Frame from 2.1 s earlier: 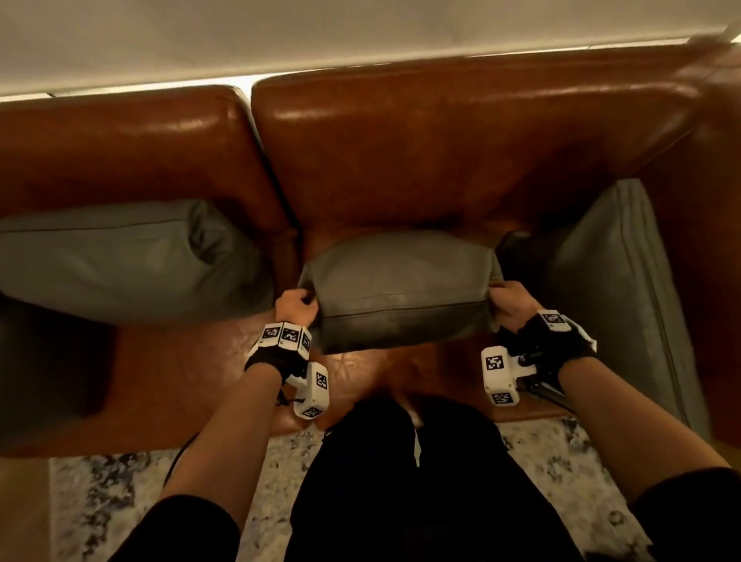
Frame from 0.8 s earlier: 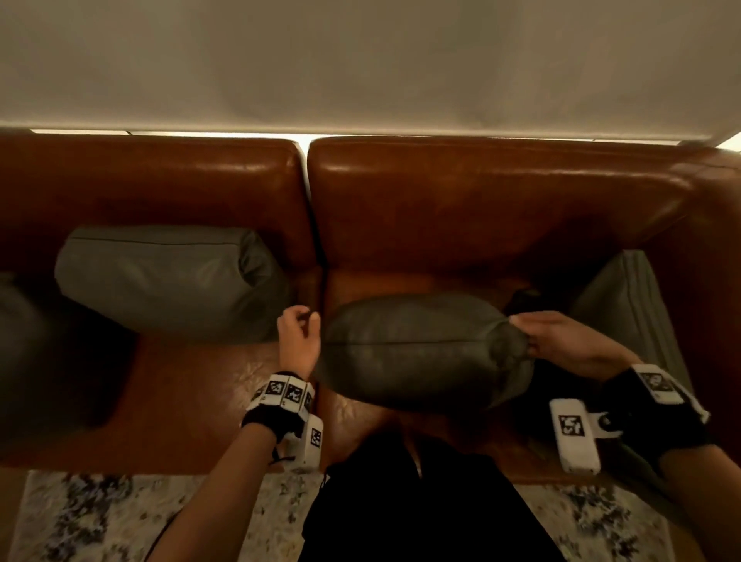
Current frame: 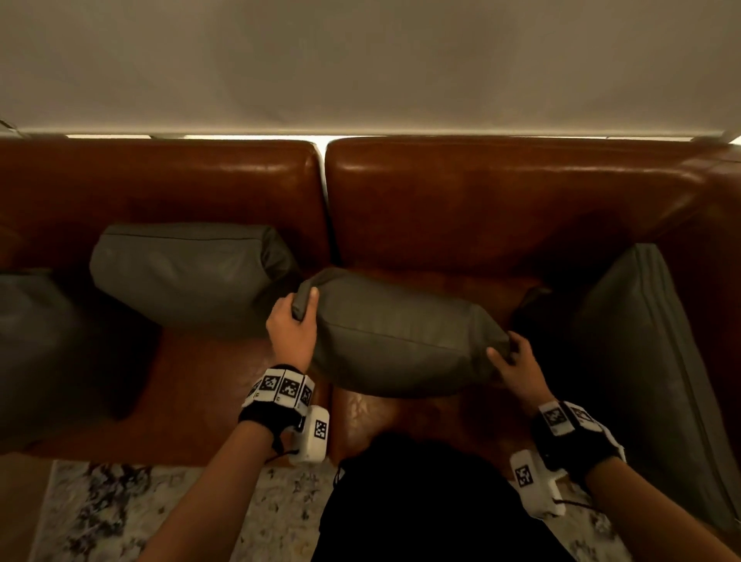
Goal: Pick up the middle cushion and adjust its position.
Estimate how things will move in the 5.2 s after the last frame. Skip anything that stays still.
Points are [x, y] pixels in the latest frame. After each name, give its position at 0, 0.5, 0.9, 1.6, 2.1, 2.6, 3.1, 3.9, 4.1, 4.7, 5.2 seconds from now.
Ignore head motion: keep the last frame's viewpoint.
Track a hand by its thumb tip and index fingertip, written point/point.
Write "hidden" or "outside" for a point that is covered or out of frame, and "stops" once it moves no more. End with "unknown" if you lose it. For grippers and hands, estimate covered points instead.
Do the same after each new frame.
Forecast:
gray cushion: [402, 334] [431, 337] [445, 342] [470, 355] [461, 318] [405, 334] [424, 342] [448, 354] [452, 362] [451, 351] [443, 354]
left hand: [312, 291]/[309, 313] [327, 310]/[317, 330] [324, 313]/[322, 333] [376, 295]/[383, 297] [354, 287]/[349, 307] [502, 365]/[500, 372] [338, 338]/[340, 327] [320, 364]/[328, 362] [346, 346]/[341, 357] [349, 322]/[350, 323] [338, 333]/[339, 335]
right hand: [487, 348]/[502, 332] [539, 291]/[544, 313] [565, 298]/[564, 323] [471, 328]/[463, 308] [571, 280]/[577, 268] [497, 338]/[484, 338] [502, 344]/[506, 341] [544, 324]/[549, 335] [541, 334]/[546, 339] [542, 328]/[538, 354] [513, 346]/[513, 339]

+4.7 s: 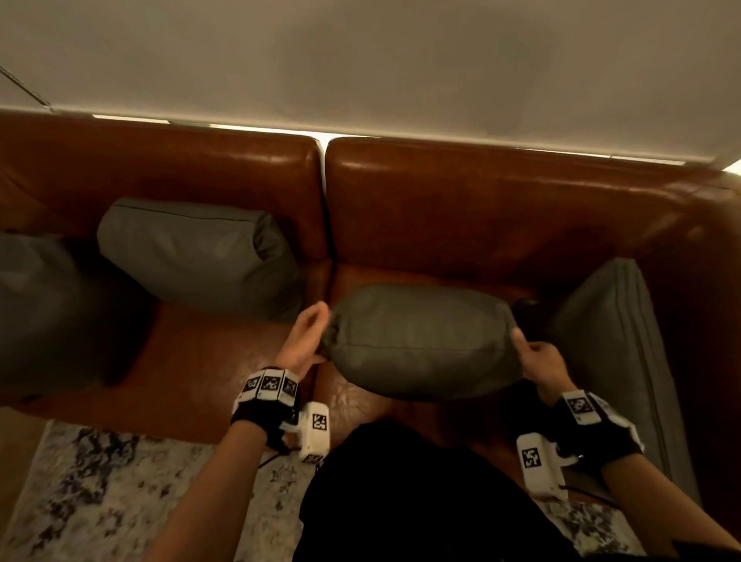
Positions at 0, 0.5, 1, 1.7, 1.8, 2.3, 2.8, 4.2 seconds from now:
gray cushion: [421, 341] [414, 343] [420, 333] [415, 331] [417, 330] [428, 310] [454, 261] [447, 269]
left hand: [326, 302]/[329, 305] [317, 313]/[319, 316] [316, 294]/[316, 303] [311, 308]/[308, 309] [319, 307]/[319, 314] [325, 321]/[321, 281] [409, 290]/[358, 253] [422, 266]/[436, 231]
right hand: [512, 327]/[508, 353] [480, 340]/[484, 336] [495, 308]/[522, 308] [528, 313]/[524, 318] [521, 310]/[523, 315] [450, 228]/[466, 247] [434, 326]/[419, 287] [475, 284]/[484, 215]

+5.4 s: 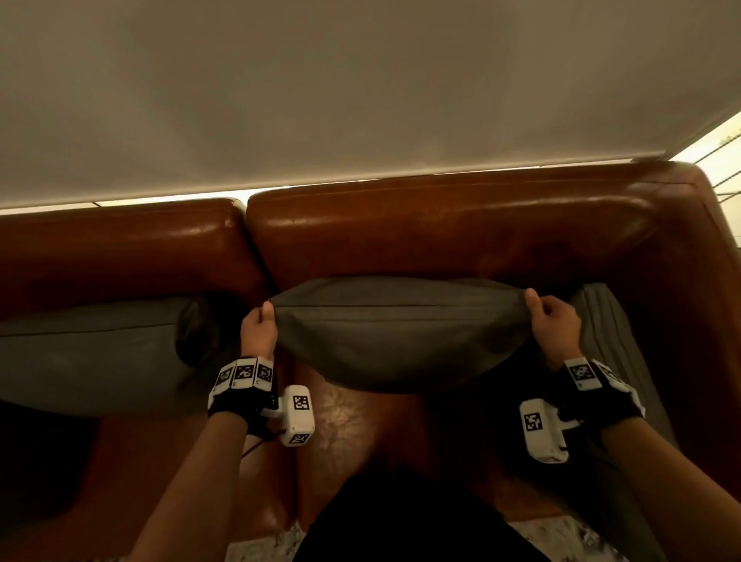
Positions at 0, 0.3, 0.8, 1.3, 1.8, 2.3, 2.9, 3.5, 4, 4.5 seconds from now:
left hand: [266, 303]/[280, 312] [294, 298]/[298, 317] [294, 309]/[297, 321] [294, 314]/[289, 317] [290, 310]/[285, 311] [280, 325]/[284, 354] [258, 305]/[261, 339] [282, 288]/[279, 298] [286, 293]/[286, 302] [307, 290]/[300, 300]
right hand: [531, 291]/[527, 312] [520, 287]/[514, 308] [504, 289]/[506, 304] [499, 285]/[509, 303] [512, 279]/[519, 296] [522, 317]/[515, 331] [538, 291]/[536, 317] [512, 270]/[511, 283] [492, 271]/[493, 264] [431, 311]/[430, 294]

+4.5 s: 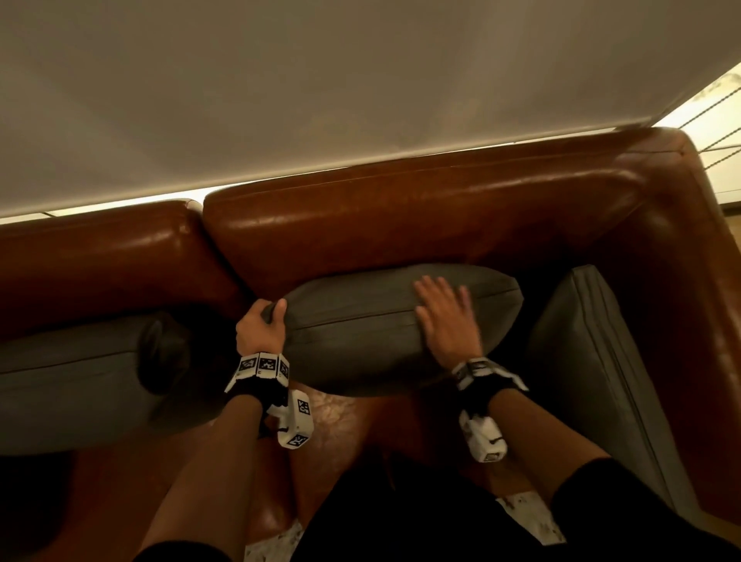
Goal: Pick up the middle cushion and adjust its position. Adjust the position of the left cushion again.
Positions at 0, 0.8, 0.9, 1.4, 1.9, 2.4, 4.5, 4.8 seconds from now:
gray cushion: [394, 328] [386, 333] [389, 333] [395, 336] [392, 334] [394, 344] [341, 374] [341, 374]
gray cushion: [98, 381] [98, 381] [98, 381] [98, 381] [98, 381] [98, 381] [73, 460] [87, 493]
left hand: [281, 298]/[275, 307] [247, 312]/[242, 308] [326, 292]/[323, 271] [269, 334]/[260, 318] [252, 331]/[244, 338] [257, 349]/[246, 348] outside outside
right hand: [417, 308]/[414, 289] [514, 284]/[518, 295] [514, 284]/[519, 296] [512, 291]/[517, 308] [532, 288]/[527, 312] [526, 287]/[523, 303] [134, 480]/[167, 446] [173, 517]/[170, 520]

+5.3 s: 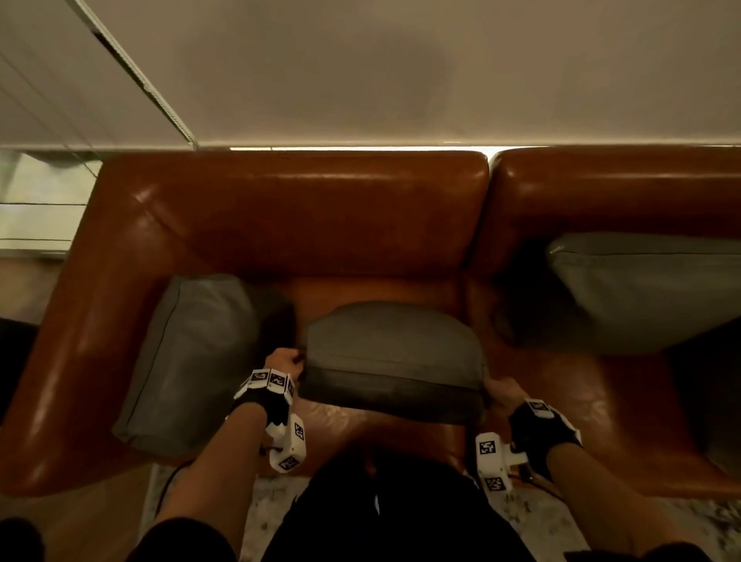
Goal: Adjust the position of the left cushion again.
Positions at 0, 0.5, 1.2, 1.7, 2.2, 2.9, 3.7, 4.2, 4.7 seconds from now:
gray cushion: [394, 360] [395, 347] [382, 349] [435, 341] [429, 327] [425, 334] [386, 337] [377, 325] [369, 325]
left hand: [301, 364]/[303, 364] [293, 354]/[299, 351] [274, 305]/[267, 308] [341, 323]/[334, 312] [332, 294]/[334, 300] [326, 298]/[331, 302] [275, 306]/[277, 305] [272, 292]/[264, 290] [275, 289]/[279, 303]
right hand: [478, 380]/[475, 388] [488, 349]/[481, 349] [489, 317]/[473, 337] [333, 347]/[323, 340] [540, 345]/[537, 343] [516, 326]/[534, 331] [514, 317]/[496, 328] [500, 279]/[500, 318] [468, 287]/[466, 298]

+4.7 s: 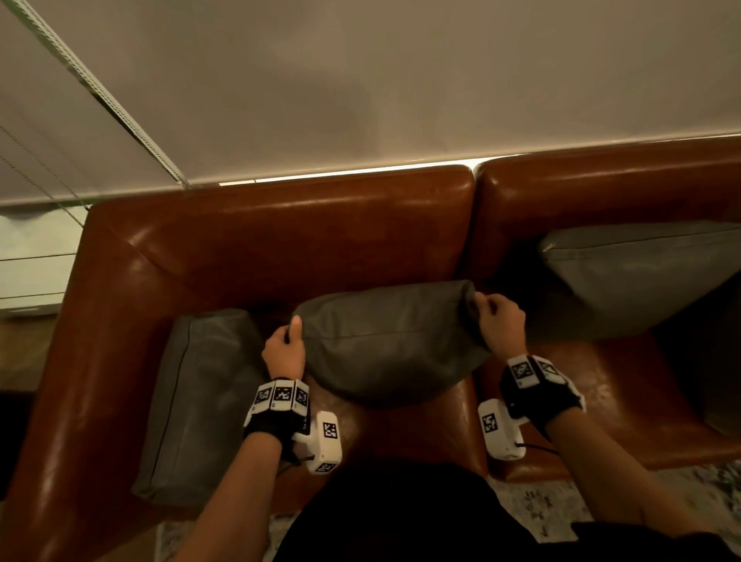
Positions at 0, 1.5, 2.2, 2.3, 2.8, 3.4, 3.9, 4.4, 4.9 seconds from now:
gray cushion: [389, 341] [391, 334] [398, 336] [437, 332] [443, 335] [414, 338] [332, 323] [378, 347] [380, 345]
gray cushion: [206, 402] [206, 402] [206, 402] [206, 402] [253, 403] [218, 385] [197, 384] [207, 399] [207, 399]
left hand: [294, 317]/[296, 330] [275, 312]/[270, 325] [429, 324]/[430, 312] [366, 330]/[360, 321] [341, 378]/[329, 365] [206, 413]/[169, 392] [214, 398]/[178, 358] [286, 335]/[289, 337] [293, 349]/[292, 345]
right hand: [481, 292]/[478, 302] [492, 276]/[473, 270] [471, 323]/[494, 300] [504, 324]/[524, 295] [523, 327]/[529, 316] [488, 325]/[499, 321] [408, 291]/[415, 294] [463, 330]/[473, 326] [476, 314]/[475, 316]

